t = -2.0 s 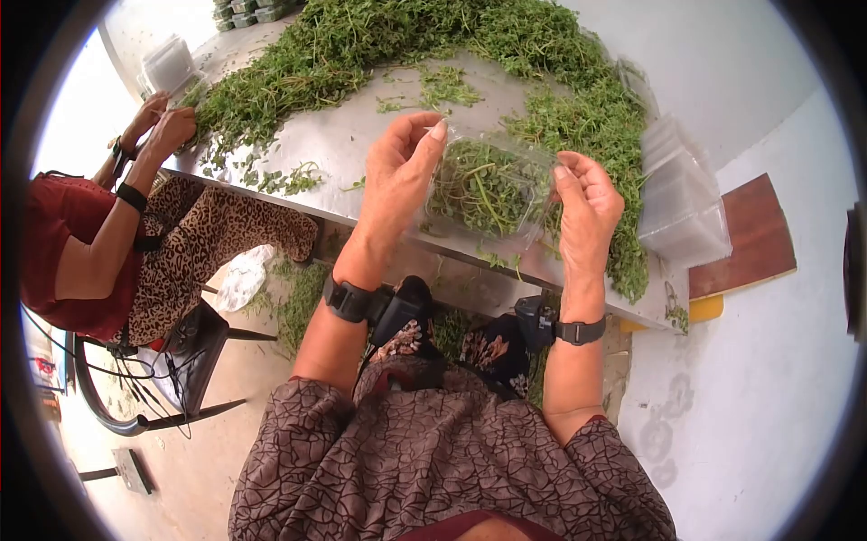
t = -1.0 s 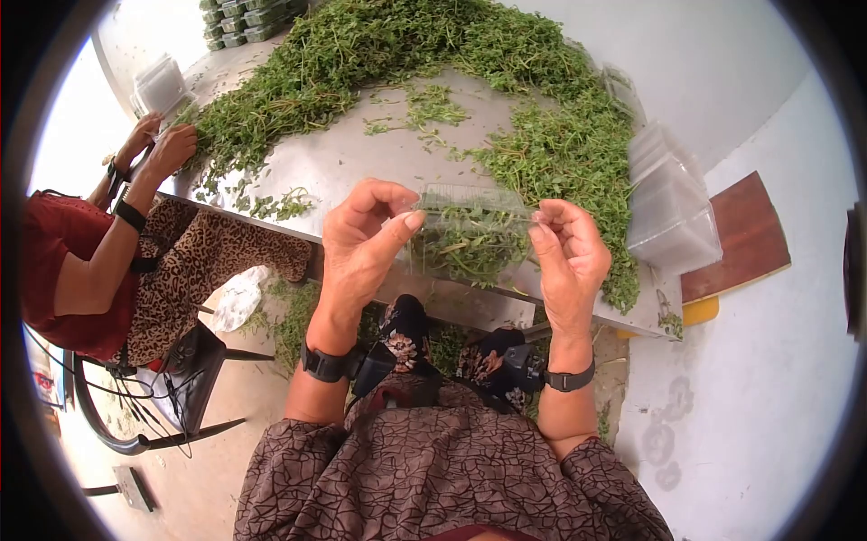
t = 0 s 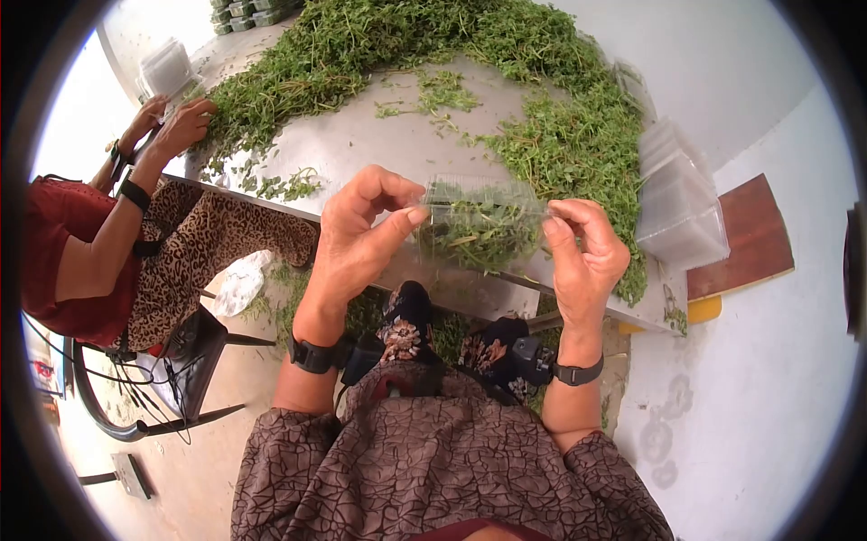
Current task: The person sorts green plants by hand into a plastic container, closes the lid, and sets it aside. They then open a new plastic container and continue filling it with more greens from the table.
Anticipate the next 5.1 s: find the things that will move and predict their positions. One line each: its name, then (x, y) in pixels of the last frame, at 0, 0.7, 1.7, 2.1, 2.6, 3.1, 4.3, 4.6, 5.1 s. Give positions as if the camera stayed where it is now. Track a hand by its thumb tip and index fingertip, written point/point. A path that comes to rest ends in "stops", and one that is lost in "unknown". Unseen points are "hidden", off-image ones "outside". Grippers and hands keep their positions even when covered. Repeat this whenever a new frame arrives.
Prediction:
clear clamshell container packed with greens: (481, 225) (480, 228) (482, 227) (480, 227) (478, 226) (471, 226) (473, 228) (473, 226) (497, 179)
left hand: (422, 211)/(416, 197) (420, 207)/(412, 204) (410, 216)/(410, 204) (406, 217)/(407, 205) (406, 222)/(407, 211) (405, 218)/(411, 194) (408, 216)/(410, 208) (411, 200)/(415, 190) (415, 198)/(413, 175)
right hand: (551, 217)/(555, 206) (550, 216)/(557, 210) (556, 224)/(556, 211) (556, 224)/(556, 214) (556, 226)/(555, 217) (557, 225)/(556, 207) (559, 222)/(557, 211) (557, 213)/(557, 200) (565, 196)/(563, 187)

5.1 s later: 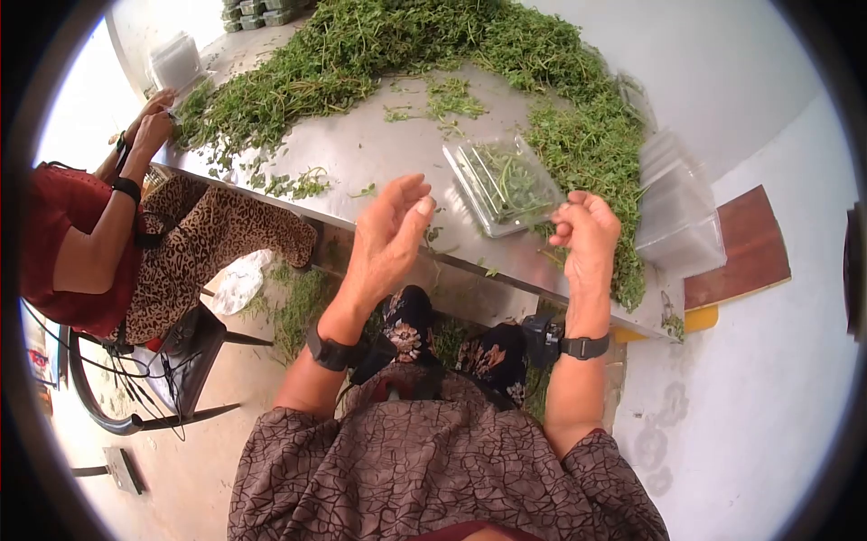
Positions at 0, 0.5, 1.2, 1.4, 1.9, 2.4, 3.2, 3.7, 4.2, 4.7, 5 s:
clear clamshell container packed with greens: (503, 184) (488, 190) (489, 187) (489, 189) (485, 190) (481, 179) (367, 91) stops
left hand: (424, 200)/(421, 178) (454, 202)/(433, 161) (447, 198)/(436, 165) (458, 200)/(442, 163) (459, 200)/(440, 162) (496, 231)/(510, 194) (386, 148)/(377, 118) (432, 178)/(421, 158) (448, 193)/(438, 182) stops
right hand: (568, 202)/(566, 194) (550, 202)/(541, 193) (528, 205)/(535, 187) (531, 207)/(536, 186) (541, 213)/(540, 185) (559, 214)/(530, 186) (533, 217)/(515, 193) (622, 221)/(644, 195) (690, 231)/(694, 222) stops

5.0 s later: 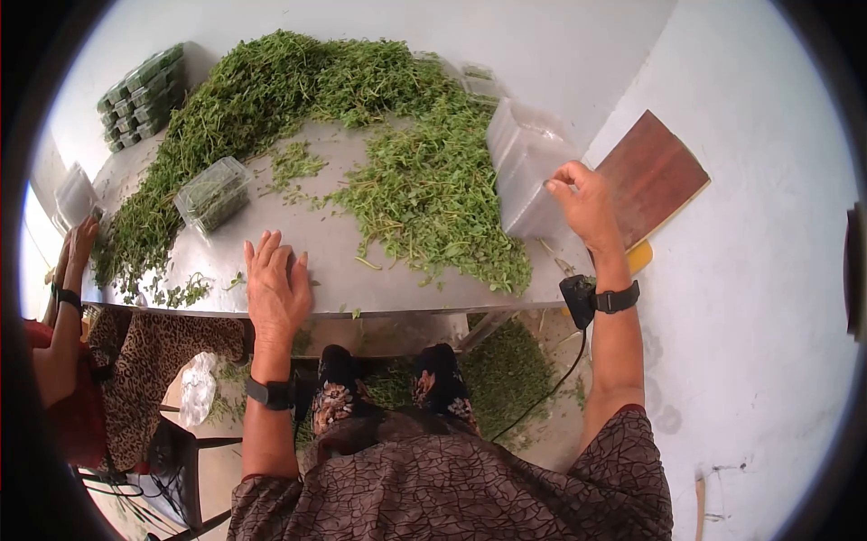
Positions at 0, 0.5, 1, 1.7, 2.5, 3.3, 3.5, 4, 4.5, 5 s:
clear hinged plastic container: (538, 151) (537, 154) (538, 154) (545, 150) (544, 149) (544, 151) (543, 151) (543, 150) (547, 139) (586, 107)
left hand: (296, 261)/(287, 251) (296, 261)/(288, 251) (297, 262)/(289, 250) (443, 212)/(445, 189) (556, 174)/(526, 155) (553, 179)/(534, 155) (556, 175)/(537, 156) (548, 170)/(537, 154) (555, 209)/(553, 192) (549, 208)/(544, 200)
right hand: (552, 184)/(553, 181) (552, 191)/(547, 183) (557, 176)/(556, 172) (562, 161)/(560, 165) (561, 165)/(560, 166) (571, 178)/(561, 173) (571, 172)/(563, 168) (573, 170)/(564, 167) (599, 124)/(591, 120) (692, 97)/(680, 89)

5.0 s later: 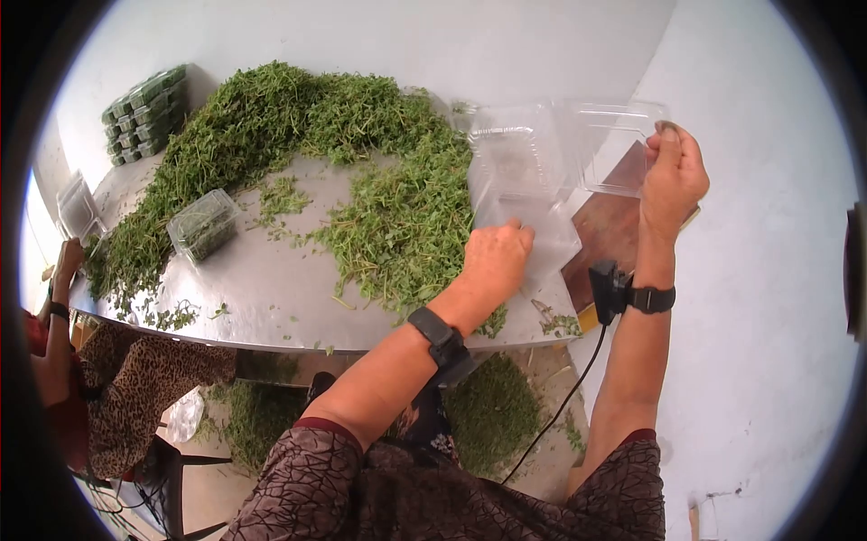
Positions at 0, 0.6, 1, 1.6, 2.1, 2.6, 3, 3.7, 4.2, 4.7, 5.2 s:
clear hinged plastic container: (562, 146) (385, 233) (355, 301) (378, 331) (380, 350) (363, 350) (346, 339) (310, 306) (269, 303) (257, 263) (257, 263)
left hand: (524, 250)/(518, 243) (323, 254)/(413, 244) (319, 312)/(337, 274) (310, 387)/(344, 363) (291, 385)/(317, 358) (271, 368)/(246, 328) (259, 388)/(242, 315) (259, 404)/(283, 329) (278, 343)/(284, 319) (264, 327)/(271, 321) (279, 314)/(269, 281)
right hand: (669, 130)/(657, 122) (513, 302)/(508, 286) (346, 406)/(346, 394) (443, 318)/(467, 277) (448, 330)/(448, 329) (449, 339)/(449, 340) (419, 343)/(426, 354) (391, 343)/(394, 351) (347, 332)/(352, 334) (338, 325)/(334, 322) (340, 332)/(335, 327)

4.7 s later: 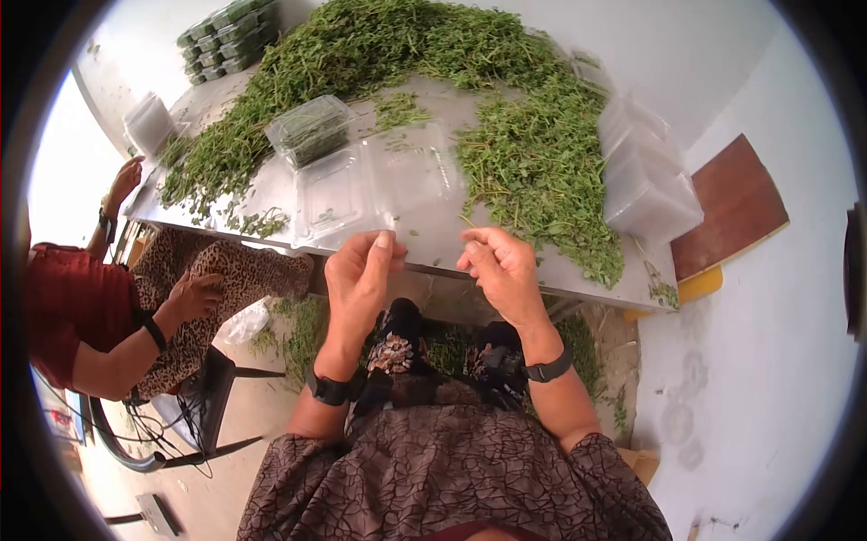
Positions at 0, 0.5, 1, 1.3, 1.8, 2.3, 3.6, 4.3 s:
handful of leafy green stems: hidden hidden hidden hidden hidden (533, 160) (533, 160) (555, 154)
left hand: (382, 237)/(387, 233) (398, 226)/(395, 189) (392, 211)/(398, 186) (393, 215)/(398, 183) (396, 220)/(400, 186) (396, 214)/(398, 179) (401, 217)/(405, 184) (404, 214)/(405, 180)
right hand: (468, 245)/(460, 242) (468, 253)/(461, 247) (488, 236)/(487, 212) (531, 151)/(544, 112) (488, 125)/(503, 104) (539, 152)/(536, 144) (520, 186)/(540, 138) (572, 149)/(564, 148)

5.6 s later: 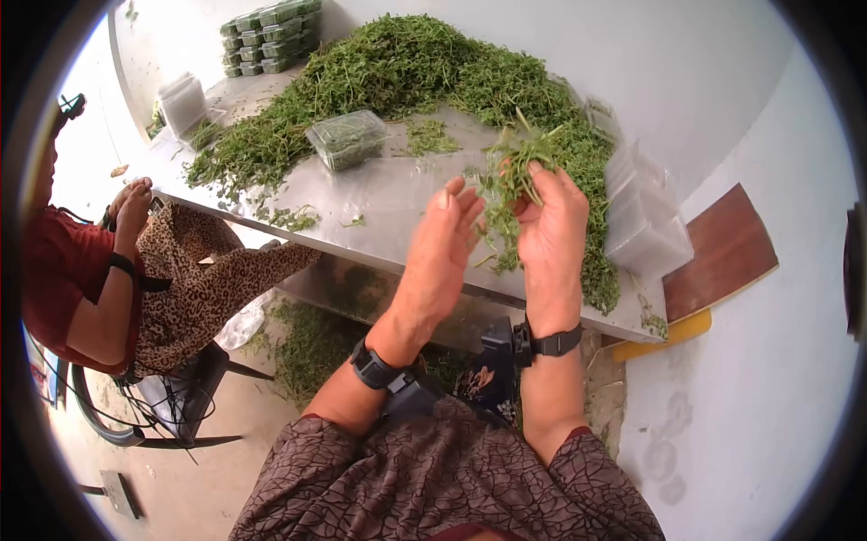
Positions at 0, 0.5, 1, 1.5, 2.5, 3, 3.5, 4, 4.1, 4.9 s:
handful of leafy green stems: (522, 166) (520, 161) (509, 179) (464, 197) (451, 199) stops
handful of leafy green stems: hidden hidden hidden hidden hidden (546, 176) (546, 176) (546, 176) (546, 176) (569, 159)
left hand: (445, 194)/(466, 182) (435, 224)/(443, 196) (433, 236)/(439, 202) (433, 249)/(436, 210) (414, 245)/(414, 210) (455, 268)/(471, 254) (489, 276)/(500, 264) stops
right hand: (535, 161)/(527, 153) (531, 154)/(528, 147) (524, 166)/(519, 162) (499, 182)/(493, 180) (525, 251)/(531, 223) (531, 239)/(533, 241) (538, 198)/(551, 197) (526, 188)/(539, 169) (516, 199)/(530, 171) (566, 163)/(566, 164)

